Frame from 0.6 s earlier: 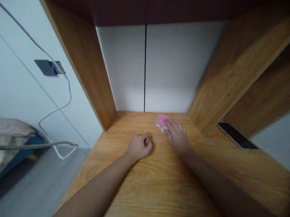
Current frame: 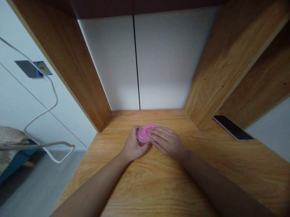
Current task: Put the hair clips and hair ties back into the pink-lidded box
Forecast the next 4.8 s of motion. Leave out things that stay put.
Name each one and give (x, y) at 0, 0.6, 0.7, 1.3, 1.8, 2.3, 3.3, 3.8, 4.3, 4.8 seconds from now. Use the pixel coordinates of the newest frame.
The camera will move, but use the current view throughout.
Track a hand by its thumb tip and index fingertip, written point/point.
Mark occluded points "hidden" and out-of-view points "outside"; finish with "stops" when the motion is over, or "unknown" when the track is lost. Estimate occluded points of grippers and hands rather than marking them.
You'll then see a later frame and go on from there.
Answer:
right hand: (154, 142)/(147, 135) (156, 139)/(149, 131) (156, 139)/(149, 130) (159, 143)/(148, 131) (157, 136)/(160, 121) (159, 135)/(158, 124) (159, 134)/(159, 123) (160, 132)/(160, 123) (165, 129)/(161, 125) (155, 138)/(157, 120)

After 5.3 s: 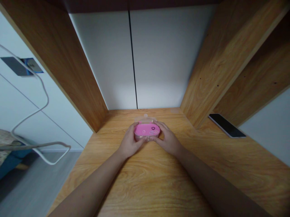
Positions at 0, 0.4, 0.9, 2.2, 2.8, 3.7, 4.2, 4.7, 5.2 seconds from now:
clear plastic box with pink handle: (147, 131) (147, 132) (146, 132) (139, 123) (138, 124) stops
pink oval tray: (147, 130) (147, 130) (147, 131) (150, 130) (147, 135) (163, 125) (161, 126) (159, 127) (162, 124)
small black hair tie: (153, 128) (153, 129) (153, 129) (156, 128) (154, 132) (167, 128) (162, 130) (161, 138) (161, 138)
small pale hair tie: (144, 132) (144, 132) (144, 132) (146, 132) (145, 138) hidden hidden hidden (158, 134)
left hand: (146, 138)/(140, 123) (149, 142)/(139, 123) (149, 141)/(139, 126) (143, 135)/(133, 121) (140, 135)/(130, 120) stops
right hand: (151, 137)/(152, 121) (152, 137)/(152, 122) (152, 138)/(152, 122) (155, 137)/(157, 124) (156, 132)/(153, 127) (172, 125)/(170, 120) (165, 129)/(167, 128) (162, 133)/(160, 125) (165, 129)/(161, 122)

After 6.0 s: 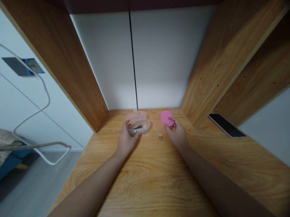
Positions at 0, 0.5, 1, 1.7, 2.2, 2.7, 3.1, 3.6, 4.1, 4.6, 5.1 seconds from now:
clear plastic box with pink handle: (138, 125) (138, 125) (138, 125) (144, 124) (148, 123) (148, 125) (149, 125) (159, 117) (159, 120) (147, 127) (146, 130)
pink oval tray: (167, 118) (170, 120) (166, 122) (155, 135) (150, 134) (150, 142) (149, 143) (135, 125) (130, 126) stops
left hand: (140, 133)/(130, 120) (140, 133)/(130, 120) (140, 133)/(130, 120) (143, 135)/(136, 121) (145, 135)/(145, 127) (142, 132)/(147, 131) (142, 132)/(147, 129) (125, 124)/(128, 121) (125, 127)/(121, 122) (137, 131)/(141, 127) (135, 133)/(138, 127)
right hand: (165, 124)/(168, 118) (168, 121)/(171, 118) (168, 127)/(168, 120) (167, 134)/(158, 129) (159, 134)/(154, 127) (158, 130)/(157, 121) (154, 134)/(152, 126) (163, 124)/(163, 121) (160, 129)/(160, 125) (155, 139)/(153, 137) (157, 139)/(154, 141)

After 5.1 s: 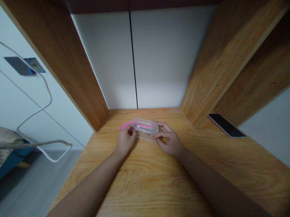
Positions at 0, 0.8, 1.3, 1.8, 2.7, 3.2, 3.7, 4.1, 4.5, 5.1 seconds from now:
clear plastic box with pink handle: (146, 130) (138, 131) (130, 118) (133, 116) (148, 124) (148, 124) (149, 121) stops
rose-gold twisted hair clip: hidden (146, 145) (149, 149) (149, 149) (149, 149) (149, 149) (149, 149) (149, 149) (152, 149) (154, 148)
left hand: (134, 132)/(138, 126) (134, 131)/(133, 123) (127, 127)/(127, 123) (133, 125)/(130, 119) (139, 130)/(138, 122) (135, 132)/(137, 129) (142, 141)/(139, 140) (144, 144)/(144, 142) (141, 143)/(141, 141) (140, 138)/(143, 134)
right hand: (157, 139)/(153, 140) (156, 136)/(150, 129) (151, 145)/(141, 137) (154, 144)/(143, 140) (157, 131)/(155, 124) (158, 129)/(158, 121) (159, 131)/(155, 127) (149, 149)/(148, 144) (151, 151)/(148, 146) (149, 150)/(143, 144)

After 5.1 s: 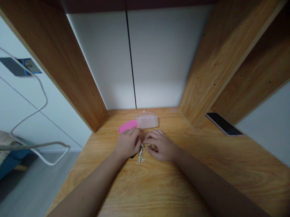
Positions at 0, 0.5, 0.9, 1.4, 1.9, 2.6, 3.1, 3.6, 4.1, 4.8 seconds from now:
pale gold hair clip: hidden hidden (137, 129) (138, 127) (141, 129) (147, 133) (146, 131) (138, 125) (134, 122) (141, 127)
pale gold hair clip: hidden hidden hidden hidden hidden (148, 130) (148, 129) (140, 125) (136, 122) (144, 127)
left hand: (139, 138)/(142, 133) (140, 133)/(141, 126) (137, 132)/(138, 123) (137, 132)/(139, 124) (139, 133)/(140, 135) (143, 135)/(144, 134) (144, 136)/(144, 137) (139, 131)/(139, 134) (135, 127)/(136, 129) (140, 132)/(141, 136)
right hand: (148, 150)/(143, 144) (146, 151)/(144, 150) (147, 143)/(141, 140) (150, 140)/(141, 136) (150, 139)/(144, 137) (151, 136)/(153, 124) (153, 132)/(152, 122) (153, 133)/(155, 116) (156, 131)/(153, 120) (156, 129)/(153, 127)

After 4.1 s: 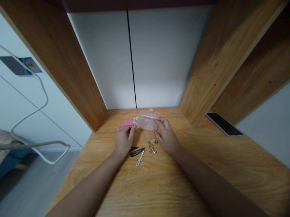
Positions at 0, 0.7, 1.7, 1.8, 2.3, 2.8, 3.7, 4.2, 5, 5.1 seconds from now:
pale gold hair clip: (134, 122) (141, 127) (140, 127) (140, 127) (138, 123) (135, 121) stops
pale gold hair clip: (136, 122) (143, 127) (158, 125) (157, 122) (159, 119) (161, 117) (160, 117) (161, 116) hidden hidden
left hand: (135, 127)/(136, 129) (140, 132)/(141, 135) (142, 133)/(143, 137) (141, 132)/(143, 137) (140, 131)/(140, 136) (135, 128)/(137, 132) stops
right hand: (156, 130)/(153, 119) (156, 129)/(153, 126) (156, 130)/(155, 127) (157, 128)/(155, 126) (160, 124)/(158, 126) (165, 121)/(162, 118) (167, 119)/(164, 117) (167, 119)/(165, 116) (161, 122)/(156, 121) (159, 123)/(155, 122)

